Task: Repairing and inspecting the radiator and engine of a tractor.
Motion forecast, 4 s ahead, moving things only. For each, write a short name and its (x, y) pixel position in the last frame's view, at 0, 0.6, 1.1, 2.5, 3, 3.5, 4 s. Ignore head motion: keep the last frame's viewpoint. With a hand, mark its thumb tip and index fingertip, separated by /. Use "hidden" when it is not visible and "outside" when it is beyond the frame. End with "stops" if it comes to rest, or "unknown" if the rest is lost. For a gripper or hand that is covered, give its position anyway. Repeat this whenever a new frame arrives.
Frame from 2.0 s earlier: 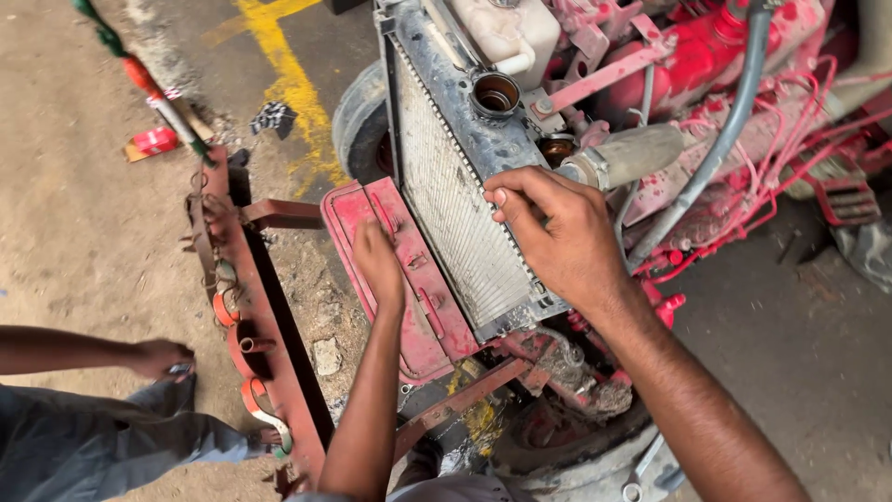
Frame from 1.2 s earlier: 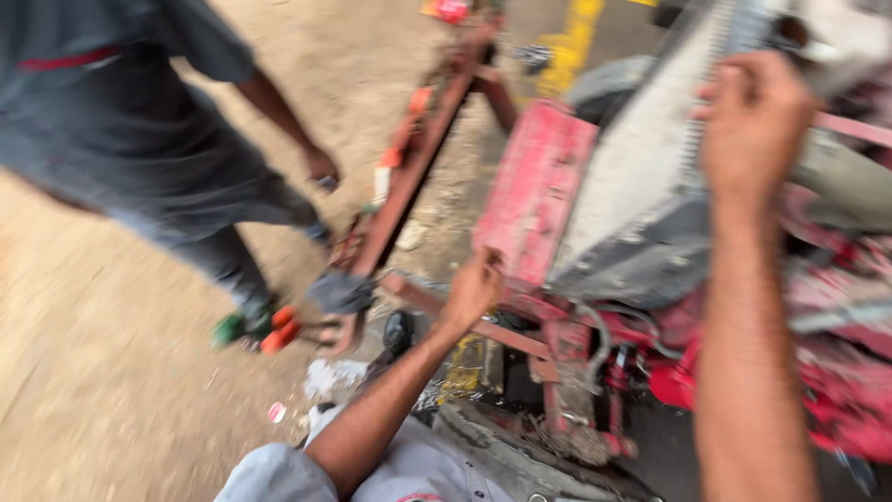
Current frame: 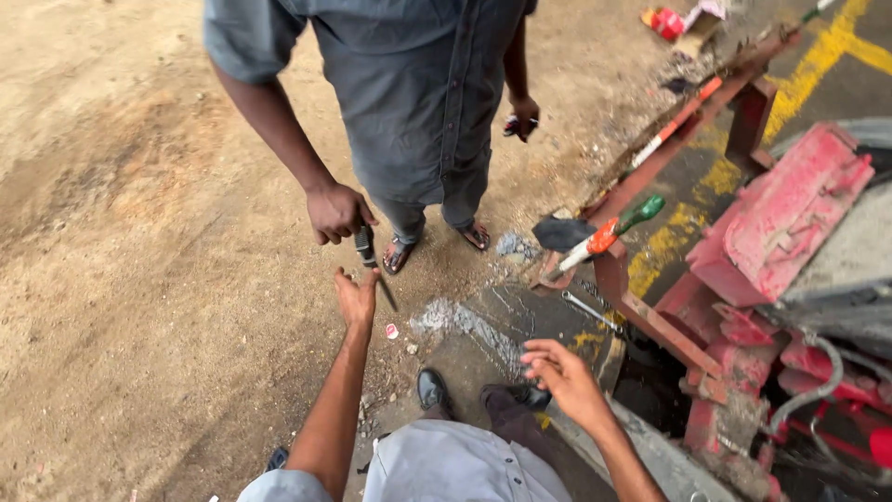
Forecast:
pipe wrench with blue handle: (369, 258) (447, 296) outside outside outside outside outside
left hand: (378, 270)/(336, 268) (436, 278)/(431, 268) (582, 484)/(588, 448) outside outside (612, 458)/(612, 429) (573, 237)/(568, 216)
right hand: (536, 361)/(526, 347) (451, 354)/(491, 313) outside outside outside outside (722, 317)/(715, 300)

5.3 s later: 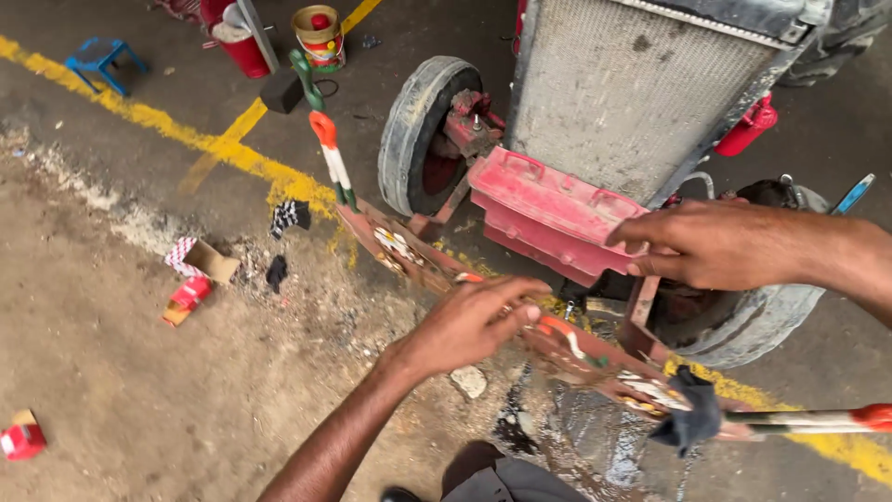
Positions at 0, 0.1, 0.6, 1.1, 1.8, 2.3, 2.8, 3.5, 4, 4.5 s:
left hand: (538, 317)/(547, 289) (494, 272)/(507, 253) (407, 116)/(418, 115) (380, 255)/(383, 253) (548, 9)/(561, 1) (640, 11)/outside (643, 16)/(634, 14) (637, 17)/(630, 18) outside outside
right hand: (637, 270)/(624, 244) (595, 242)/(587, 219) (505, 181)/(508, 175) (376, 292)/(387, 293) (578, 52)/(582, 45) outside outside outside outside outside

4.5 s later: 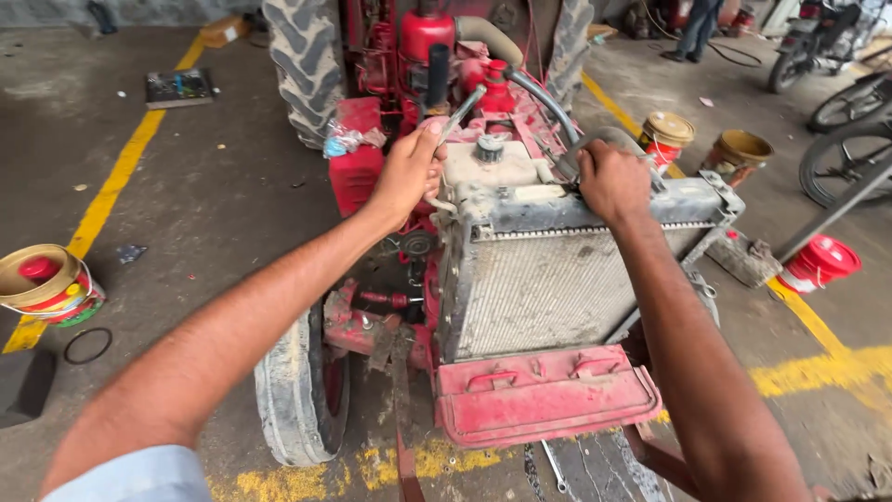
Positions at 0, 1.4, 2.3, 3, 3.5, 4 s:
thin grey radiator overflow tube: (446, 131) (465, 160) (461, 170) (427, 167) (423, 160) (418, 170)
left hand: (437, 130)/(444, 155) (436, 242)/(434, 219) (442, 238)/(440, 235) (445, 250)/(436, 237) (440, 241)/(429, 214) (449, 250)/(442, 225)
right hand: (577, 151)/(583, 151) (456, 190)/(468, 184) (455, 186)/(462, 192) (426, 183)/(439, 175) (416, 184)/(430, 177) (417, 183)/(425, 184)

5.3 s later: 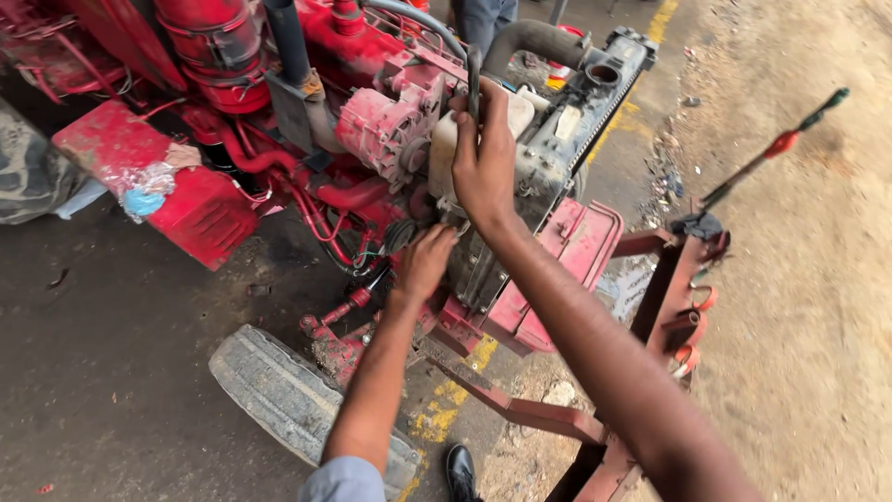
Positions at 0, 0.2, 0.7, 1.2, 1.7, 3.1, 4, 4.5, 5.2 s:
thin grey radiator overflow tube: (472, 119) (490, 146) (495, 168) (475, 256) (465, 262) (455, 260) stops
left hand: (453, 237)/(451, 228) (437, 243)/(445, 235) (444, 250)/(458, 241) (459, 284)/(454, 279) (444, 324)/(460, 303) (567, 278)/(585, 273) (587, 433)/(610, 414) outside (746, 195)/(700, 179)
right hand: (465, 116)/(477, 84) (493, 210)/(507, 193) (470, 230)/(478, 245) (478, 276)/(481, 267) (464, 322)/(456, 332) (636, 228)/(623, 211) outside outside outside

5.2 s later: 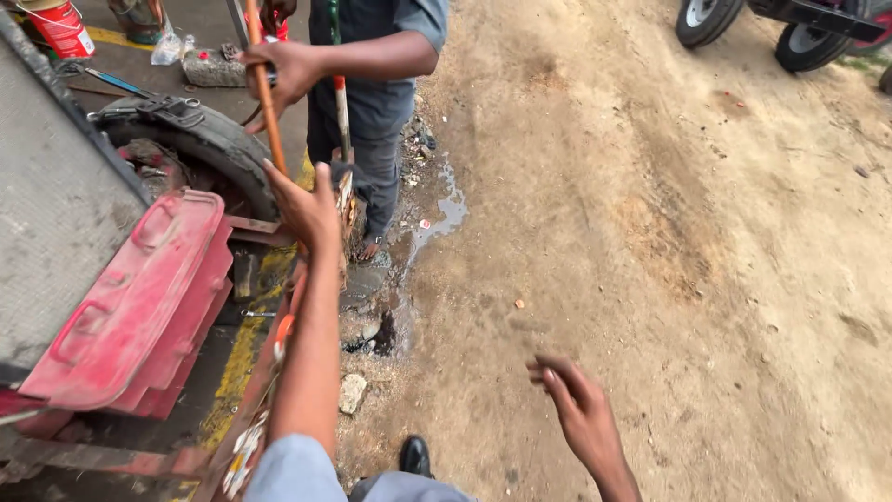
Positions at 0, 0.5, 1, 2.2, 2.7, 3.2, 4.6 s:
long orange hose: (268, 112) (266, 59) outside outside outside outside outside
left hand: (326, 163)/(263, 159) (274, 61)/(268, 72) (307, 26)/(291, 29) (344, 71)/(336, 79) (308, 42)/(290, 56) (211, 3)/(215, 25) outside/(108, 1)
right hand: (554, 373)/(541, 358) (557, 299)/(551, 295) (464, 100)/(450, 106) outside unknown

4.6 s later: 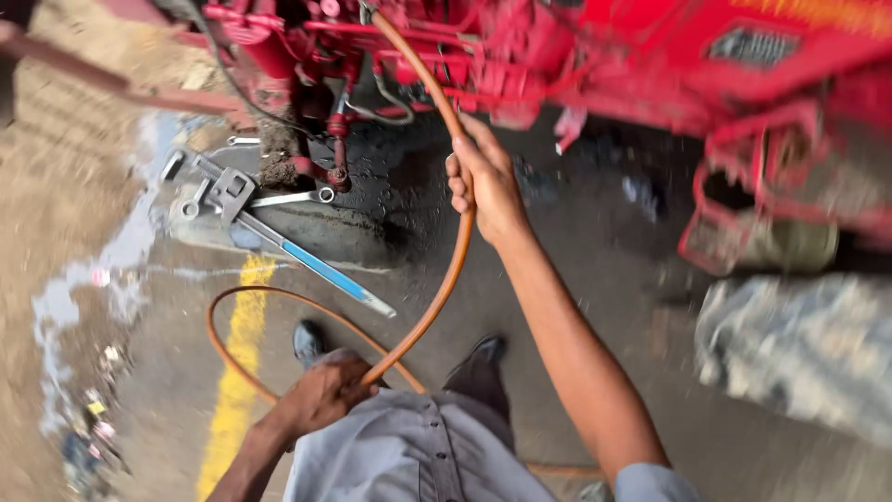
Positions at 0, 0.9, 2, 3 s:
long orange hose: (449, 286) (329, 241) (271, 73) (277, 80)
left hand: (373, 389)/(361, 386) (281, 218)/(289, 198) (287, 123)/(274, 118) (284, 113)/(273, 112)
right hand: (455, 139)/(451, 116) (258, 120)/(254, 120) outside outside

